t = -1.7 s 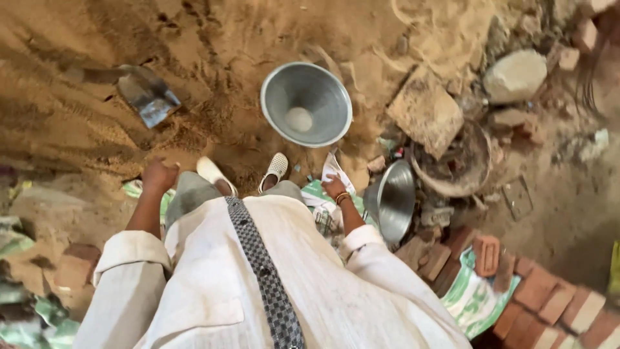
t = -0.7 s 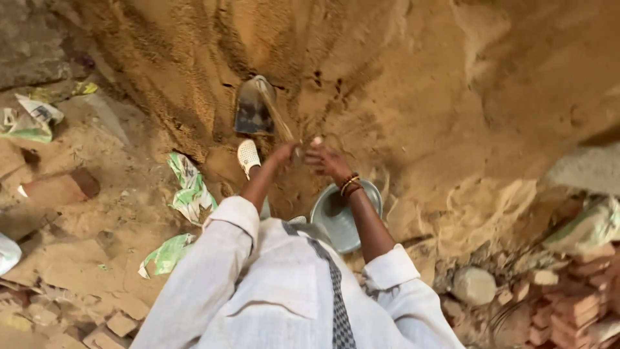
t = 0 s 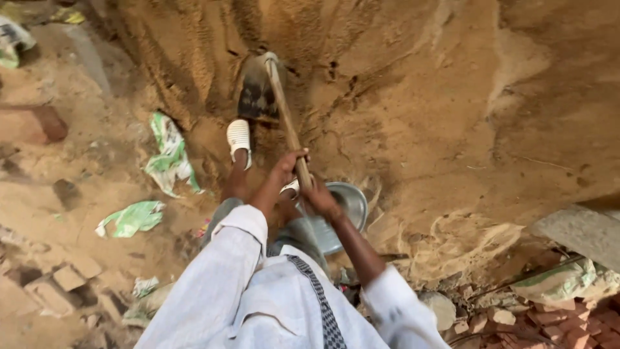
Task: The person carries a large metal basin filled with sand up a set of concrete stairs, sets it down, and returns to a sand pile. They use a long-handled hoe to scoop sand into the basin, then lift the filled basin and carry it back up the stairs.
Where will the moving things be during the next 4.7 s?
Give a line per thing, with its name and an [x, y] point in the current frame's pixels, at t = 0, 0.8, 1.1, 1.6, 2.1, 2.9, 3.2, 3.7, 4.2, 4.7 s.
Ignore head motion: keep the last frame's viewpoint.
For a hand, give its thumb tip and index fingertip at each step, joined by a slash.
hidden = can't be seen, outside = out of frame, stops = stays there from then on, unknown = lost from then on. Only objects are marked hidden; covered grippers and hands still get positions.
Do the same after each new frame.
long-handled hoe: [285, 114] [381, 40] outside [321, 94] [309, 138] [309, 143] [321, 166] [321, 203] [324, 127] [279, 161]
left hand: [306, 149]/[307, 154] [440, 64]/[424, 59] [426, 19]/[409, 20] [328, 177]/[319, 183] [324, 204]/[325, 212] [310, 162]/[314, 184] [341, 191]/[338, 195] [339, 233]/[336, 236] [339, 161]/[338, 166] [299, 236]/[297, 244]
right hand: [302, 188]/[303, 181] [369, 201]/[381, 192] [381, 78]/[385, 66] [307, 192]/[307, 190] [309, 208]/[309, 214] [310, 173]/[310, 179] [338, 307]/[339, 291] outside [322, 215]/[329, 207] [287, 248]/[290, 243]

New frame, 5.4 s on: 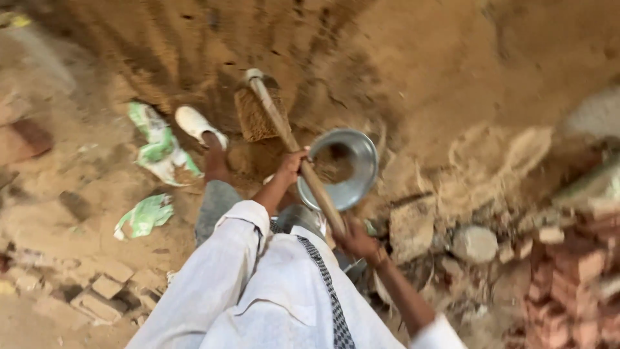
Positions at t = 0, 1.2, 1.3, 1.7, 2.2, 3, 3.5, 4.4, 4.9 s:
long-handled hoe: [281, 128] [302, 109] [284, 132] [271, 154] [292, 153] [327, 110] [277, 97] [277, 110] [271, 125]
left hand: [308, 149]/[309, 153] [305, 168]/[298, 177] [291, 192]/[287, 202] [285, 202]/[282, 211] [314, 171]/[312, 176] [349, 139]/[344, 145] [281, 143]/[262, 142] [276, 144]/[272, 141] [280, 170]/[250, 159]
right hand: [333, 232]/[334, 229] [282, 196]/[283, 193] [275, 213]/[271, 209] [271, 208]/[268, 212] [345, 291]/[344, 272] [355, 261]/[362, 240] [354, 231]/[359, 217] [370, 296]/[372, 288] [389, 275]/[391, 269]

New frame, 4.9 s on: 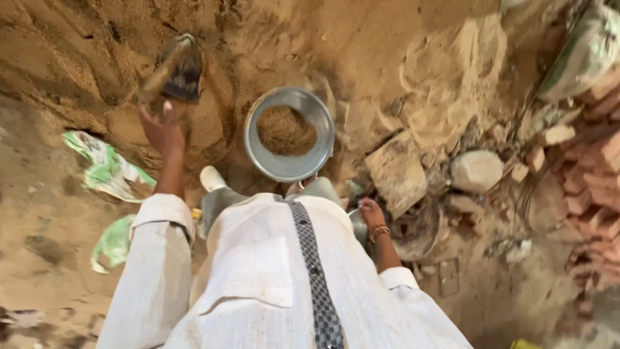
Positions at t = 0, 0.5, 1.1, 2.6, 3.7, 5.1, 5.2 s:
large metal basin: [289, 134] [289, 134] [289, 134] [286, 135] [264, 181] [54, 228] [26, 240]
left hand: [168, 100]/[138, 101] [238, 167]/[226, 171] [266, 158]/[256, 160] [252, 155]/[257, 168] [197, 226]/[205, 244] outside outside
right hand: [359, 203]/[360, 198] [367, 148]/[363, 147] [356, 149]/[355, 146] [311, 100]/[314, 100] [290, 76]/[298, 73] outside outside

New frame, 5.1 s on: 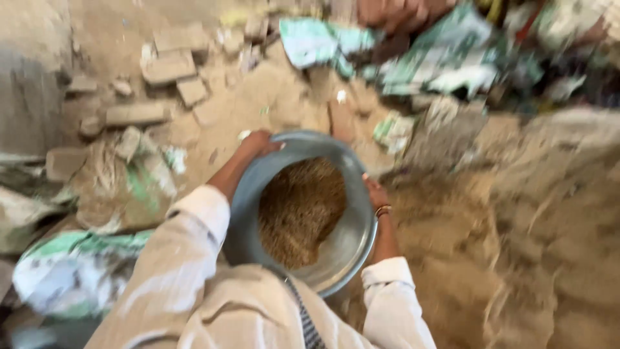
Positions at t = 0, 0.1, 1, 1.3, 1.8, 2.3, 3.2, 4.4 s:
large metal basin: [298, 213] [303, 200] [231, 23] outside outside outside outside outside
left hand: [284, 148]/[269, 145] [276, 134]/[263, 129] outside outside outside outside outside outside
right hand: [365, 177]/[367, 182] [365, 152]/[366, 159] outside outside outside outside outside outside

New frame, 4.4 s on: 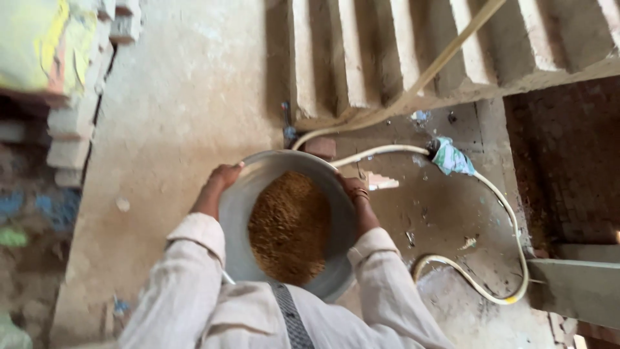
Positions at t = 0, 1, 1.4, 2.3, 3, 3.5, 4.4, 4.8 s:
large metal basin: [288, 227] [273, 118] [285, 77] outside outside outside outside outside
left hand: [242, 160]/[230, 166] [240, 63]/[229, 69] [252, 27]/[241, 32] outside outside outside outside outside
right hand: [335, 173]/[346, 181] [334, 85]/[336, 94] [341, 48]/[343, 56] outside/[405, 4] outside outside/[443, 4] outside outside

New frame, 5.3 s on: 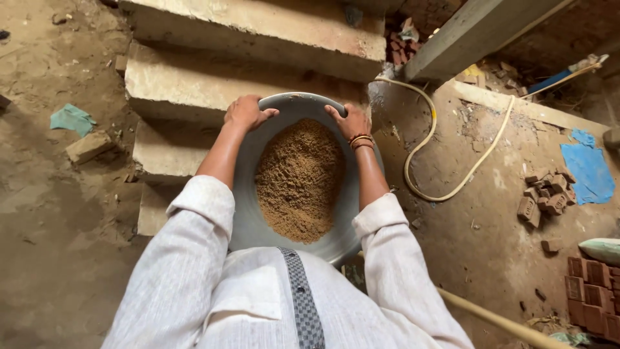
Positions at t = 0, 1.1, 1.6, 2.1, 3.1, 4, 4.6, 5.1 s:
large metal basin: [302, 180] [303, 91] [285, 31] outside outside outside outside outside
left hand: [279, 111]/[262, 103] [264, 7]/[242, 7] outside outside outside outside outside outside
right hand: [326, 107]/[341, 118] [321, 4]/[340, 23] outside outside outside outside outside outside

